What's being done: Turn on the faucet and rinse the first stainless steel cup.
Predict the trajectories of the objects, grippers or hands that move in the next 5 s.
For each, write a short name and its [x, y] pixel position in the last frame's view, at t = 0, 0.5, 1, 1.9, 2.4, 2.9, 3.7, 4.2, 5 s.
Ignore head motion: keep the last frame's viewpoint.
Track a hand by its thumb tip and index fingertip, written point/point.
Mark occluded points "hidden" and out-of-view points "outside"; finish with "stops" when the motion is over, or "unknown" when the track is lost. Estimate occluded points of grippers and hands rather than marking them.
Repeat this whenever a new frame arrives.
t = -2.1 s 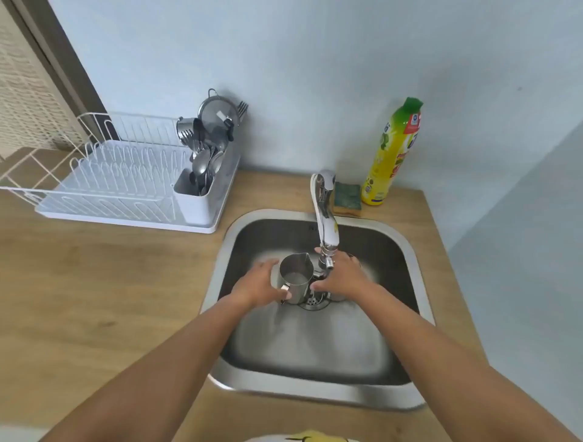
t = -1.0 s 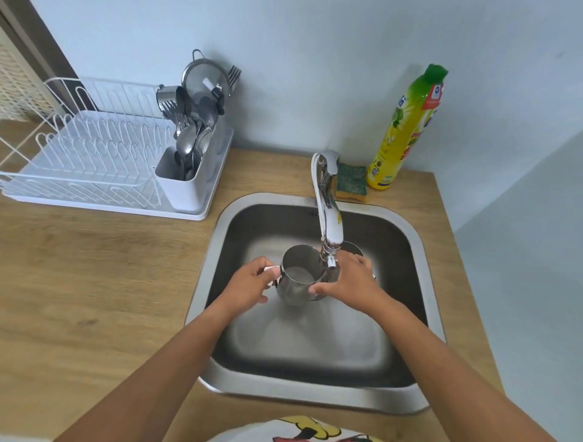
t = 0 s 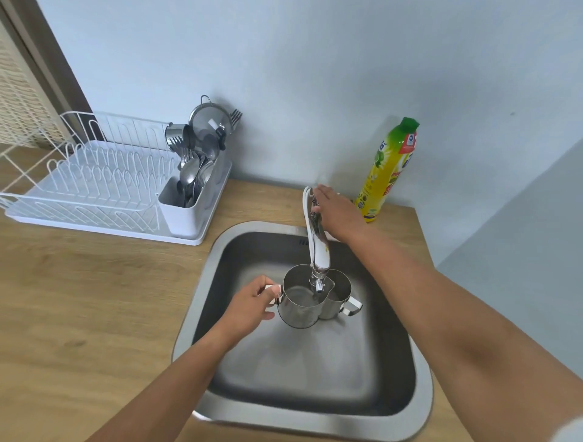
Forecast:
stainless steel cup with handle: [302, 296] [302, 296] [302, 302] [301, 312] [308, 317] [298, 321] [290, 328] [303, 325] [323, 296]
left hand: [276, 286]/[275, 296] [277, 285]/[277, 295] [275, 292]/[275, 301] [277, 298]/[276, 306] [282, 302]/[281, 310] [272, 291]/[272, 299] [269, 292]/[269, 307] [271, 291]/[277, 307] [289, 303]/[290, 303]
right hand: [317, 207]/[316, 187] [320, 198]/[314, 185] [345, 279]/[335, 260] [299, 331]/[314, 296] [308, 325]/[320, 295] [304, 310]/[312, 299] [311, 303]/[303, 336] [299, 312]/[319, 303] [317, 323]/[334, 276]

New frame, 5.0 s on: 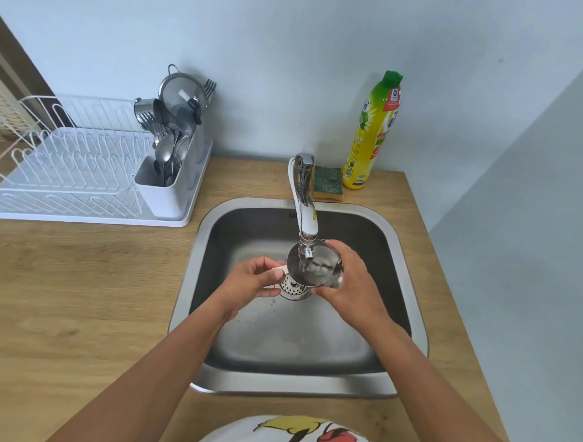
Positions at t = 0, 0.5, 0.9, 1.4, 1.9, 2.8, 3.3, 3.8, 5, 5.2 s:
stainless steel cup with handle: [315, 264] [283, 266] [294, 296] [300, 289] [297, 283] [302, 284] [301, 291] [296, 288] [279, 297] [282, 297]
left hand: [281, 274]/[282, 274] [264, 259]/[264, 260] [260, 272]/[263, 280] [270, 269]/[271, 276] [269, 263]/[270, 272] [275, 266]/[276, 273] [275, 269]/[275, 274] [271, 266]/[269, 268] [262, 256]/[261, 272] [262, 259]/[263, 267]
right hand: [310, 291]/[325, 243] [280, 294]/[300, 252] [294, 296]/[308, 270] [301, 292]/[312, 262] [298, 292]/[311, 260] [304, 288]/[313, 258] [303, 289]/[313, 264] [300, 290]/[311, 265] [303, 270]/[295, 298] [300, 271]/[295, 290]

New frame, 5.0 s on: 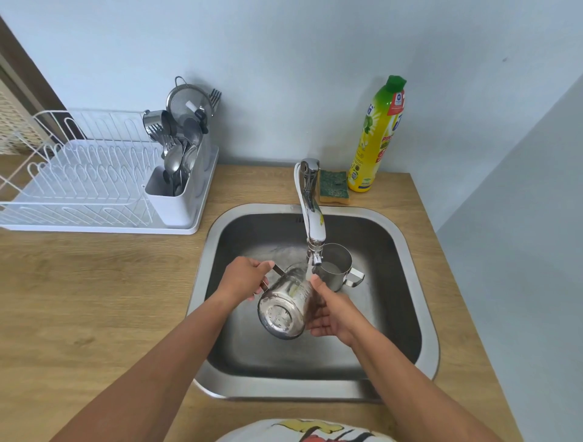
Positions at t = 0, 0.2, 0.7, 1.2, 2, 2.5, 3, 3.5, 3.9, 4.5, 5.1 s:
stainless steel cup with handle: [288, 303] [291, 302] [316, 303] [328, 279] [294, 263] [296, 303] [326, 276] [296, 263] [289, 290] [310, 287] [319, 286]
left hand: [271, 262]/[270, 277] [270, 265]/[272, 273] [280, 291]/[284, 288] [301, 284]/[300, 279] [274, 262]/[274, 260] [268, 280]/[269, 282] [296, 287]/[295, 284] [274, 265]/[272, 263] [263, 266]/[264, 270] [281, 274]/[281, 274] [290, 274]/[289, 275]
right hand: [311, 275]/[304, 303] [308, 276]/[304, 295] [303, 295]/[320, 277] [320, 300]/[336, 252] [299, 291]/[310, 247] [299, 309]/[308, 278] [326, 305]/[329, 256] [303, 291]/[308, 245] [292, 289]/[299, 263] [312, 293]/[319, 257] [318, 287]/[324, 255]

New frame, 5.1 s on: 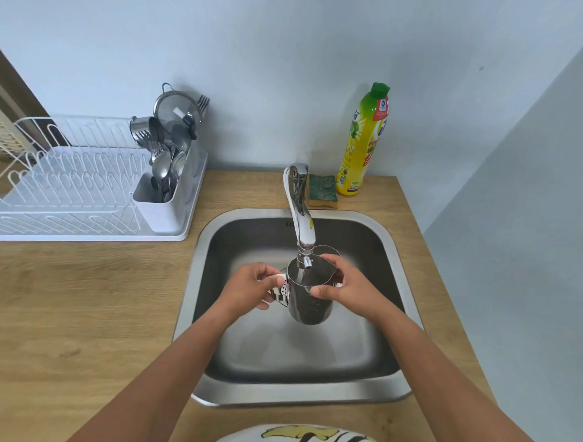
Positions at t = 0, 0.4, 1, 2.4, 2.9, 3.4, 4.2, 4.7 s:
stainless steel cup with handle: [311, 289] [309, 287] [298, 304] [309, 301] [321, 277] [303, 262] [300, 306] [303, 282]
left hand: [281, 278]/[280, 279] [277, 273]/[278, 277] [270, 273]/[273, 281] [281, 275]/[279, 284] [292, 279]/[292, 279] [274, 270]/[272, 266] [268, 283]/[269, 291] [273, 272]/[273, 275]
right hand: [309, 290]/[315, 258] [307, 285]/[314, 255] [301, 280]/[309, 277] [299, 282]/[320, 271] [311, 297]/[326, 249] [304, 289]/[310, 243] [298, 304]/[307, 276] [305, 304]/[312, 259]

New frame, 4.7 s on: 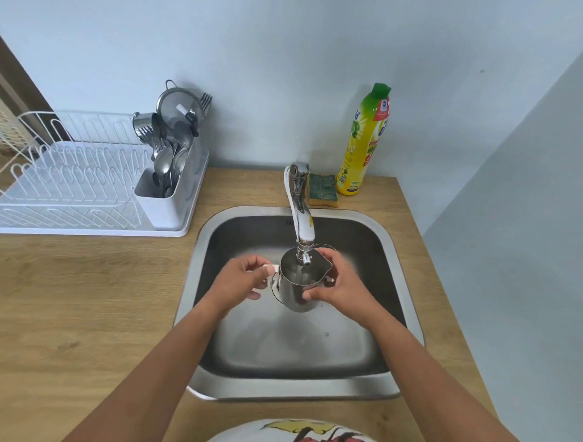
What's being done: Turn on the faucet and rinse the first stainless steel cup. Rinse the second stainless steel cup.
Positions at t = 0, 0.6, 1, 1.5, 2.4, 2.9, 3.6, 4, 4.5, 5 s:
stainless steel cup with handle: [302, 279] [307, 287] [302, 284] [303, 286] [290, 285] [277, 296] [278, 304] [252, 308] [255, 255] [254, 257]
stainless steel cup with handle: [326, 254] [326, 254] [326, 254] [326, 254] [326, 254] [326, 254] [326, 254] [326, 254] [320, 266] [319, 267]
left hand: [272, 268]/[272, 271] [277, 272]/[276, 277] [272, 271]/[271, 276] [273, 274]/[272, 279] [262, 275]/[262, 272] [255, 260]/[255, 266] [258, 274]/[254, 288] [244, 271]/[243, 279] [235, 243]/[238, 255] [236, 266]/[238, 269]
right hand: [303, 301]/[311, 256] [305, 293]/[313, 256] [302, 295]/[309, 257] [305, 297]/[310, 260] [292, 295]/[299, 260] [284, 282]/[292, 275] [289, 272]/[287, 300] [309, 277]/[320, 283] [335, 270]/[344, 269] [333, 281]/[331, 294]

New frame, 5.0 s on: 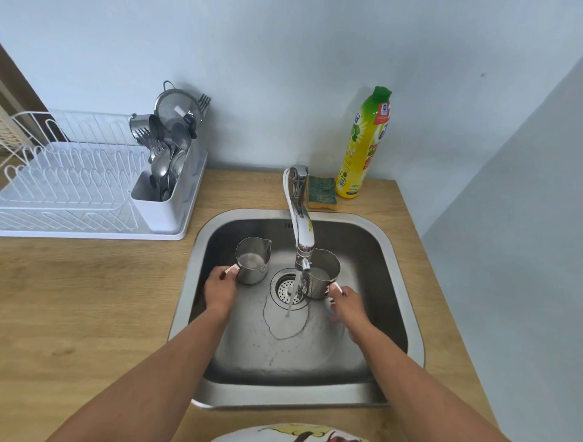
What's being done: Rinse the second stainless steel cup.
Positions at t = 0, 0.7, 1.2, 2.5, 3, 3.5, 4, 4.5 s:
stainless steel cup with handle: [319, 273] [304, 304] [327, 284] [309, 325] [316, 285] [296, 290] [298, 305] [294, 318]
left hand: [234, 270]/[236, 272] [282, 309]/[273, 265] [312, 297]/[310, 268] [293, 317]/[284, 294] [306, 301]/[296, 263] [294, 304]/[281, 269] [296, 308]/[285, 278] [291, 284]/[290, 292]
right hand: [332, 285]/[330, 299] [324, 299]/[322, 310] [345, 290]/[338, 293] [329, 287]/[336, 300] [344, 280]/[344, 287] [329, 284]/[325, 291] [332, 288]/[329, 295] [327, 286]/[324, 295]

